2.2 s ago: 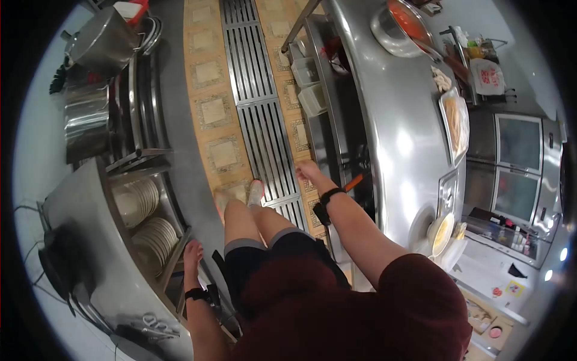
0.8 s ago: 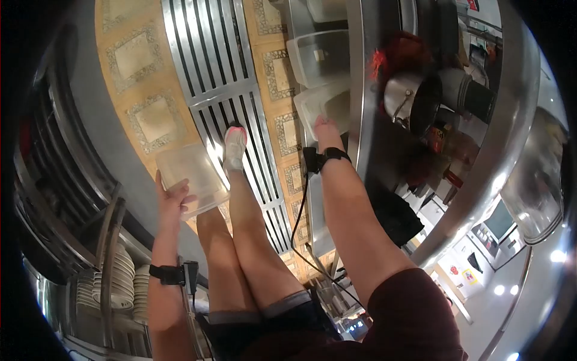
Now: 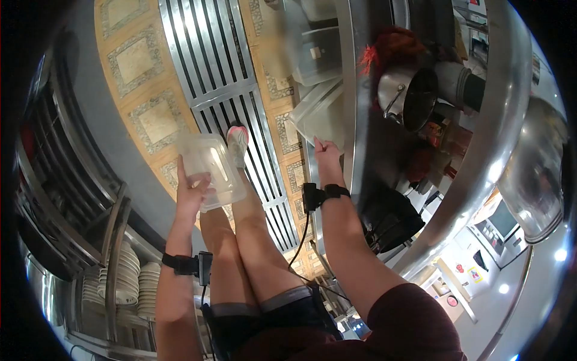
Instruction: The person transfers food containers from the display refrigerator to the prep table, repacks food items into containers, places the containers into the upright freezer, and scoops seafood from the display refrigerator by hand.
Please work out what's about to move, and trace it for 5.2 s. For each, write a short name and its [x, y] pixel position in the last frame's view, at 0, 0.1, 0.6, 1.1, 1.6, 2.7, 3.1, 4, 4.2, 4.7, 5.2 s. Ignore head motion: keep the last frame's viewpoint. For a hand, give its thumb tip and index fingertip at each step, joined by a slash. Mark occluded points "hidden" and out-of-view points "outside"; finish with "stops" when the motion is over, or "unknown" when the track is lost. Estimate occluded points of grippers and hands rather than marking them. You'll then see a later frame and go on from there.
clear plastic lid: [212, 171] [211, 174] [208, 179] outside [351, 355] [377, 324] [385, 312] [423, 282] [428, 276] [437, 266] [433, 262]
large translucent plastic container: [319, 115] [319, 113] [318, 128] [334, 336] outside [358, 332] [396, 312] [433, 270] [435, 271] [441, 262] [432, 265]
left hand: [209, 177]/[180, 158] [208, 179]/[180, 161] [202, 191]/[176, 169] outside outside/[365, 349] [379, 325]/[376, 324] [393, 308]/[391, 305] [426, 282]/[426, 276] [427, 281]/[428, 276] [433, 273]/[432, 269] [428, 272]/[427, 268]
right hand: [324, 139]/[322, 137] [326, 138]/[324, 135] [323, 156]/[319, 149] [342, 308]/[350, 298] [341, 356]/[348, 349] [353, 337]/[351, 335] [398, 310]/[397, 306] [450, 242]/[448, 238] [459, 241]/[457, 236] [456, 235]/[456, 232] [461, 239]/[462, 239]

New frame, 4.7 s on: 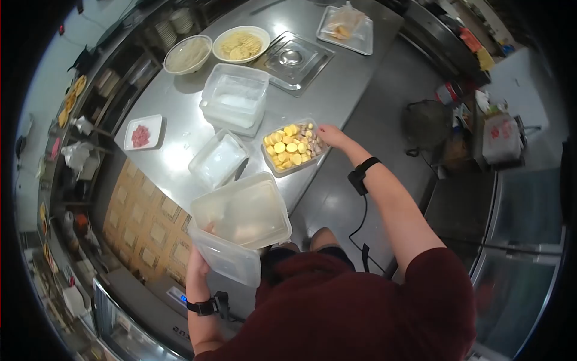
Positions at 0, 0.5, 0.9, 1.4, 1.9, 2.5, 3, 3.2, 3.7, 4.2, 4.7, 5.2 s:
clear plastic lid: [226, 256] [230, 227] [273, 161] [236, 191] [259, 137] [266, 120] [265, 122] [265, 122] [266, 120] [266, 119] [311, 123] [431, 228]
large translucent plastic container: [243, 213] [222, 176] [265, 128] [270, 129] [270, 129] [270, 129] [270, 129] [270, 129] [270, 129] [269, 127] [307, 129] [421, 227]
plastic tub of yellow food slices: [293, 146] [298, 138] [310, 101] [266, 123] [268, 128] [268, 128] [268, 128] [268, 128] [268, 128] [268, 126] [303, 127] [422, 225]
left hand: [201, 230]/[211, 224] [198, 209]/[208, 207] [248, 148]/[255, 156] [214, 179]/[223, 174] [222, 137]/[228, 141] [255, 141]/[236, 142] [248, 140]/[236, 141] [244, 134]/[233, 131] [241, 123]/[234, 126] [242, 122]/[231, 126] [279, 117]/[281, 122] [438, 205]/[434, 206]
right hand: [317, 132]/[320, 133] [324, 128]/[327, 127] [338, 91]/[340, 91] [280, 101]/[283, 98] [263, 100]/[255, 96] [276, 105]/[273, 90] [277, 104]/[274, 91] [276, 104]/[271, 91] [267, 94]/[268, 94] [267, 93]/[270, 94] [331, 125]/[338, 131] [433, 245]/[429, 239]

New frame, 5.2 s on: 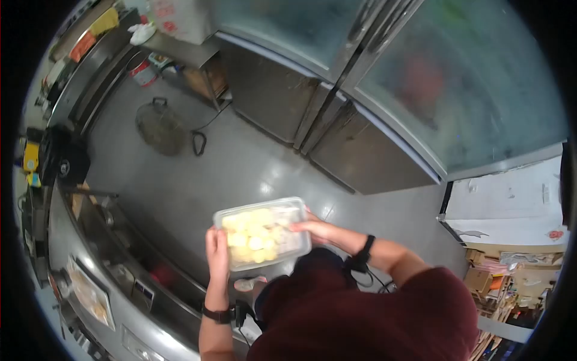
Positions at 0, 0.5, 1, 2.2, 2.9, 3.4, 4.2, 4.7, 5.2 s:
clear plastic lid: [262, 233] [371, 172] [316, 147] [262, 66] [262, 107] [261, 102] hidden hidden hidden
large translucent plastic container: [262, 236] [369, 180] [320, 156] [268, 70] [267, 111] [265, 105] hidden hidden hidden
plastic tub of yellow food slices: [260, 235] [368, 179] [318, 154] [267, 67] [265, 110] [263, 103] hidden hidden hidden
stainless steel freezer door: [268, 95] [270, 96] [225, 115] [203, 124] [202, 102] [202, 102] [261, 69] [275, 76] [272, 83]
left hand: [221, 229]/[224, 227] [340, 98]/[319, 82] [207, 136]/[210, 137] [151, 148]/[153, 147] [143, 156]/[136, 158] [155, 152]/[146, 154] [209, 142]/[209, 146] [203, 184]/[202, 186] [218, 281]/[215, 276]
right hand: [293, 228]/[284, 212] [392, 178]/[384, 176] [335, 145]/[330, 149] [275, 64]/[271, 66] [273, 106]/[271, 108] [272, 102]/[273, 108] [293, 118]/[292, 122] [318, 96]/[319, 98] [319, 97]/[316, 102]

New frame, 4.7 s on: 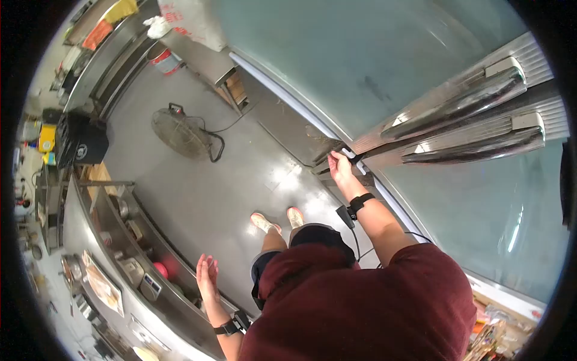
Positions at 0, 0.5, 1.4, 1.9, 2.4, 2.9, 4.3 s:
left hand: [203, 263]/[203, 256] [214, 321]/[213, 314] outside outside outside outside outside
right hand: [333, 152]/[334, 153] [333, 155]/[330, 156] outside outside outside outside outside

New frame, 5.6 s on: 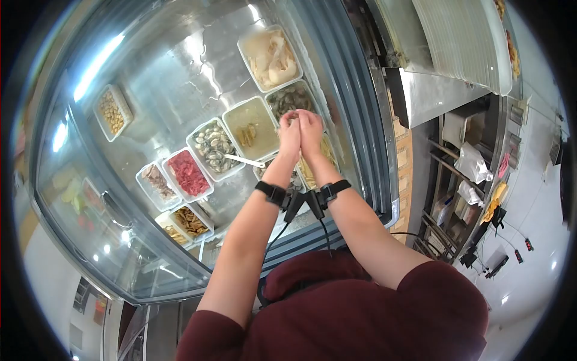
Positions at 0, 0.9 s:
left hand: [294, 120]/[293, 115] [275, 136]/[264, 119]
right hand: [300, 115]/[298, 113] [306, 117]/[307, 105]

